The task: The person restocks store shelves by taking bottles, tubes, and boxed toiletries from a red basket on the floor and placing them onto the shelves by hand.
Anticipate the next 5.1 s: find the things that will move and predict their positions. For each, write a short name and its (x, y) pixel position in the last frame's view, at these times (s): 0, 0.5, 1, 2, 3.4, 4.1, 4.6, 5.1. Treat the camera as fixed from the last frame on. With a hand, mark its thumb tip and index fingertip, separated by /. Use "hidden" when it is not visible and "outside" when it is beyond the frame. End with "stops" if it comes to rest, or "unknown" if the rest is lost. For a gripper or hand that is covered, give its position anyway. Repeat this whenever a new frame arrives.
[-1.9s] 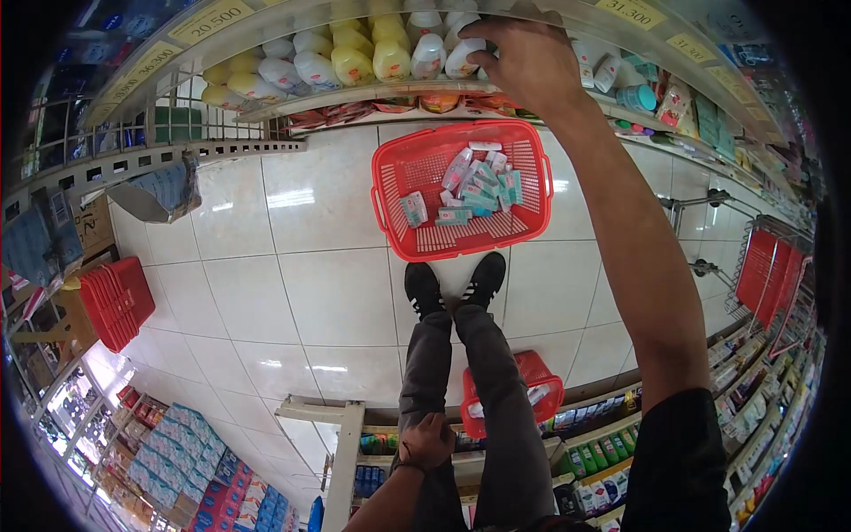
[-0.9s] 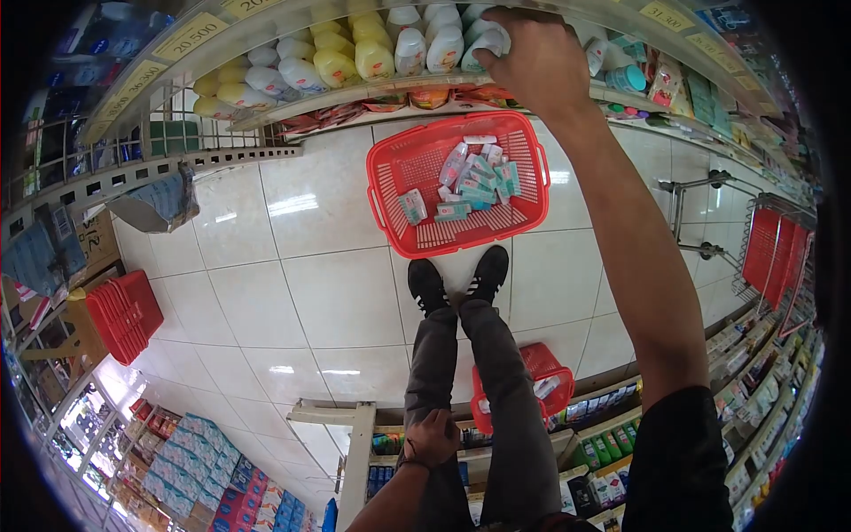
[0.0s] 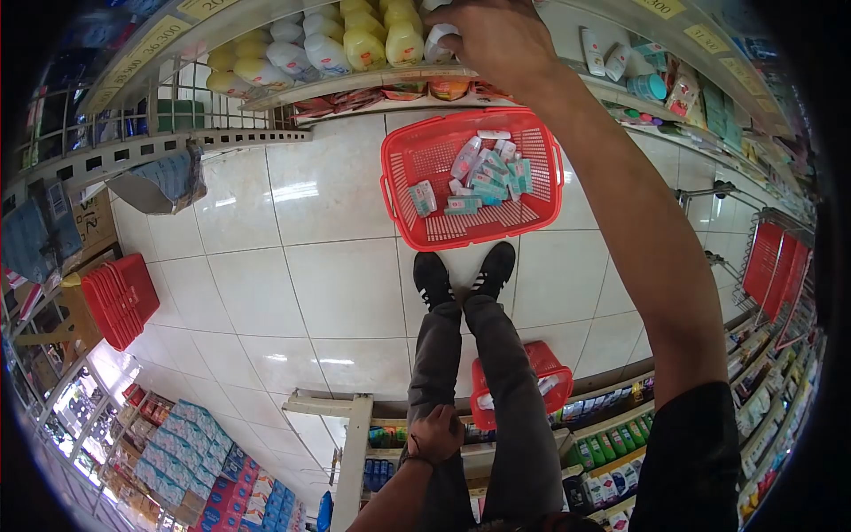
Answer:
pale bottle with pink label: hidden hidden hidden hidden (502, 260) (497, 256) (498, 243) (558, 23)
pale bottle with pink label: hidden hidden hidden hidden (526, 272) (520, 268) (521, 255) (518, 259)
right hand: (457, 41)/(440, 16) (446, 37)/(431, 5) (412, 35)/(409, 24) (491, 324)/(491, 306) outside outside (530, 266)/(526, 239) (557, 33)/(562, 17)

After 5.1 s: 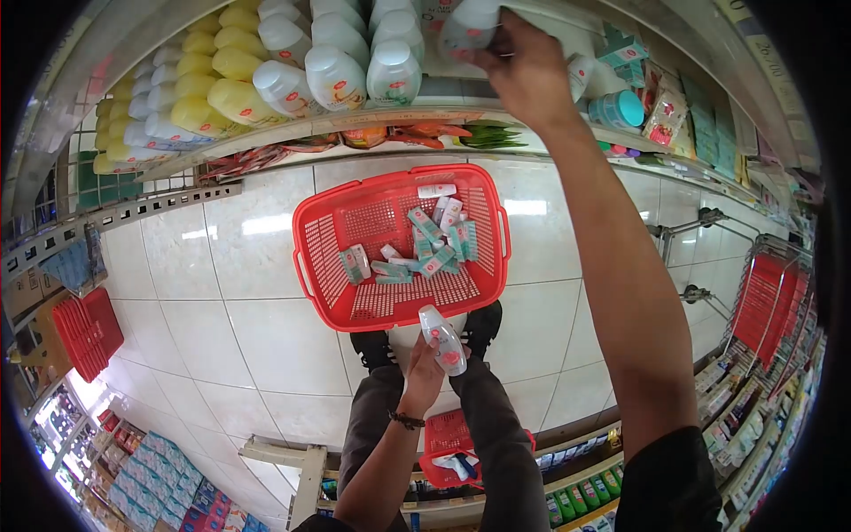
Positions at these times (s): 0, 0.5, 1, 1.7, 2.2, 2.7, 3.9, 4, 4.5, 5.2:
pale bottle with pink label: (468, 29) (447, 34) (447, 34) hidden hidden hidden hidden hidden hidden hidden
pale bottle with pink label: (443, 340) (441, 336) (453, 285) (449, 58) hidden hidden hidden hidden hidden (443, 48)
pale bottle with pink label: hidden hidden hidden hidden hidden (438, 226) (471, 223) (471, 220) (430, 278) (508, 69)
pale bottle with pink label: hidden hidden hidden hidden hidden hidden (489, 226) (488, 224) (416, 272) (432, 345)
left hand: (430, 339)/(443, 325) (446, 347)/(436, 322) (399, 330)/(398, 291) (472, 347)/(471, 326) (435, 280)/(427, 266) (427, 255)/(412, 244) (491, 239)/(460, 227) (490, 236)/(462, 225) (438, 298)/(428, 281) (450, 346)/(435, 343)
right hand: (468, 44)/(478, 20) (467, 42)/(483, 24) (446, 310)/(442, 282) (457, 68)/(473, 45) (427, 392)/(434, 378) (418, 375)/(424, 357) (432, 378)/(433, 361) (434, 376)/(435, 359) (458, 339)/(464, 324) (500, 83)/(529, 56)

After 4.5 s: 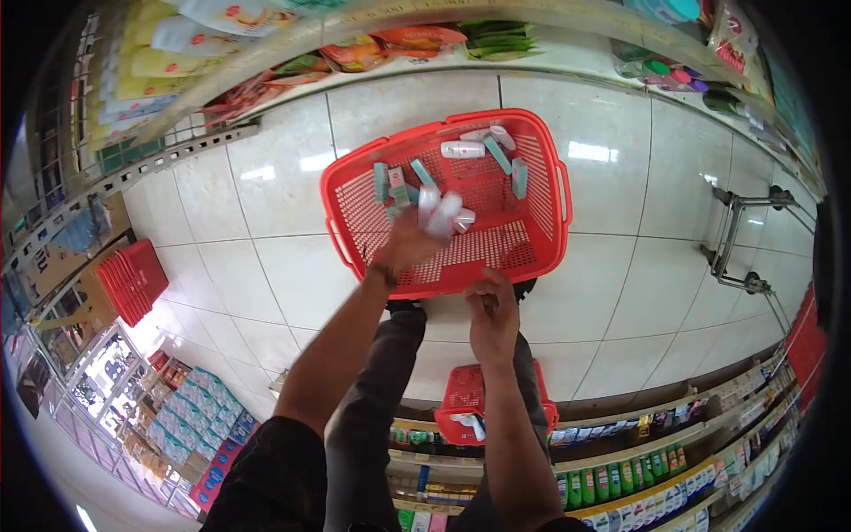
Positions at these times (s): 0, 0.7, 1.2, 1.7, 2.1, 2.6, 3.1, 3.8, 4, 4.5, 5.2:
pale bottle with pink label: (445, 215) outside outside outside outside outside outside hidden hidden hidden hidden
pale bottle with pink label: (428, 209) (429, 297) (438, 302) (443, 302) (441, 302) (436, 288) outside outside outside hidden hidden
left hand: (452, 241)/(443, 219) (449, 301)/(435, 295) (457, 306)/(448, 301) (462, 308)/(452, 299) (460, 306)/(449, 304) (440, 307)/(428, 272) (461, 310)/(434, 266) (458, 311)/(453, 281) (456, 307)/(454, 281) (466, 303)/(460, 282) (446, 216)/(449, 198)
right hand: (463, 293)/(474, 275) outside outside outside outside (418, 235)/(422, 178) outside outside outside (525, 146)/(614, 78) (450, 328)/(463, 300)

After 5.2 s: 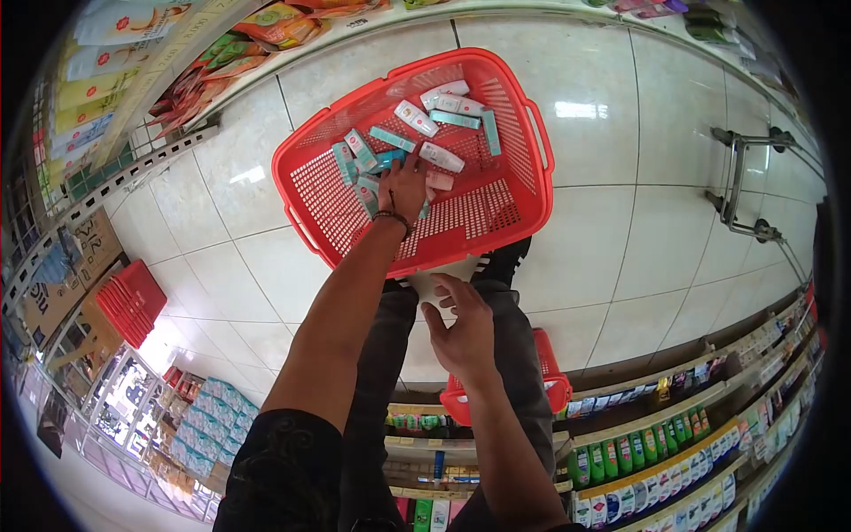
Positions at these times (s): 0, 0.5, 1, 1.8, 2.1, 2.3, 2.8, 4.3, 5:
blue and white tube: (390, 160) (368, 137) (438, 236) (379, 466) (381, 478) (401, 473) outside hidden hidden
left hand: (418, 184)/(419, 164) (374, 151)/(359, 127) (411, 250)/(407, 242) (321, 468)/(332, 448) (342, 486)/(347, 454) (366, 498)/(373, 470) outside (295, 523)/(302, 508) (334, 496)/(336, 482)
right hand: (426, 308)/(436, 274) (427, 303)/(436, 268) (453, 275)/(468, 255) (404, 476)/(418, 454) (389, 491)/(398, 474) (399, 484)/(411, 458) outside unknown

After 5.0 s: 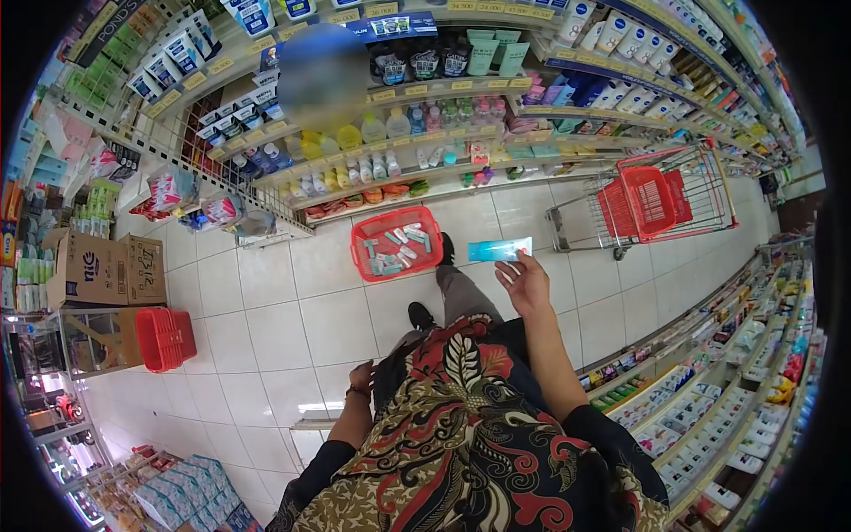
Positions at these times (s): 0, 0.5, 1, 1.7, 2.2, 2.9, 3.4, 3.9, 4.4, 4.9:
blue and white tube: (500, 250) (466, 254) (477, 249) (447, 254) (425, 276) (436, 245) (436, 246) (430, 255) stops
small teal box: hidden hidden hidden hidden (459, 143) (461, 140) (461, 143) (470, 157) stops
left hand: (377, 361)/(377, 359) (372, 349)/(372, 348) (412, 277)/(417, 273) (443, 264)/(441, 247) (436, 175)/(434, 161) (465, 140)/(464, 125) (461, 144)/(463, 129) (466, 161)/(470, 148) (465, 163)/(468, 149) (449, 151)/(454, 141)
right hand: (521, 251)/(516, 252) (488, 253)/(486, 246) (497, 256)/(495, 243) (459, 260)/(452, 248) (429, 283)/(431, 276) (437, 249)/(437, 243) (436, 250)/(437, 244) (430, 259)/(430, 254) stops

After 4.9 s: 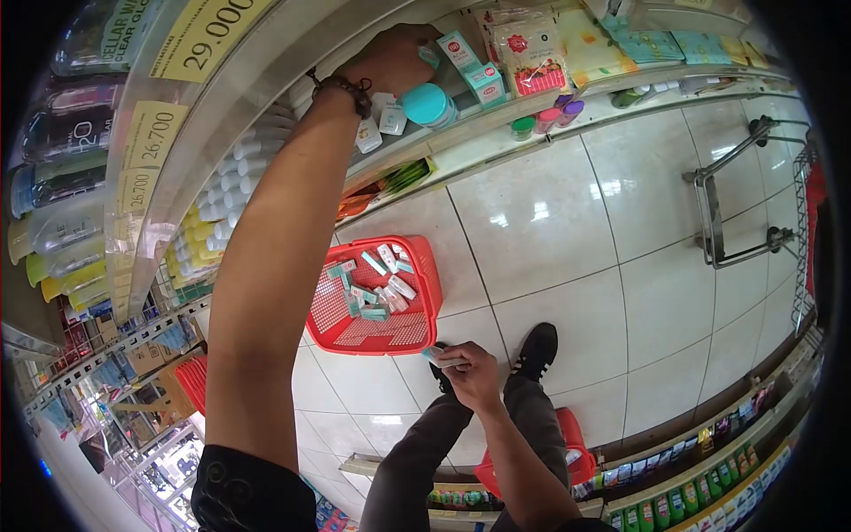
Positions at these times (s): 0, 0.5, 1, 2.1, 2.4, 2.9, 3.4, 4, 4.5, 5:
small teal box: (459, 52) (459, 52) (459, 52) (459, 52) (463, 55) (473, 62) (486, 72) (475, 69) (482, 72) (482, 72)
small teal box: (428, 56) (440, 47) (459, 33) (465, 98) (465, 98) (465, 98) (465, 98) (465, 98) (455, 81) (475, 58)
left hand: (432, 77)/(441, 41) (445, 59)/(458, 49) (446, 53)/(447, 25) (477, 52)/(476, 35) (546, 74)/(533, 60) (510, 57)/(492, 49) (504, 50)/(491, 49) (484, 55)/(446, 45) (464, 53)/(447, 55) (448, 54)/(446, 38)

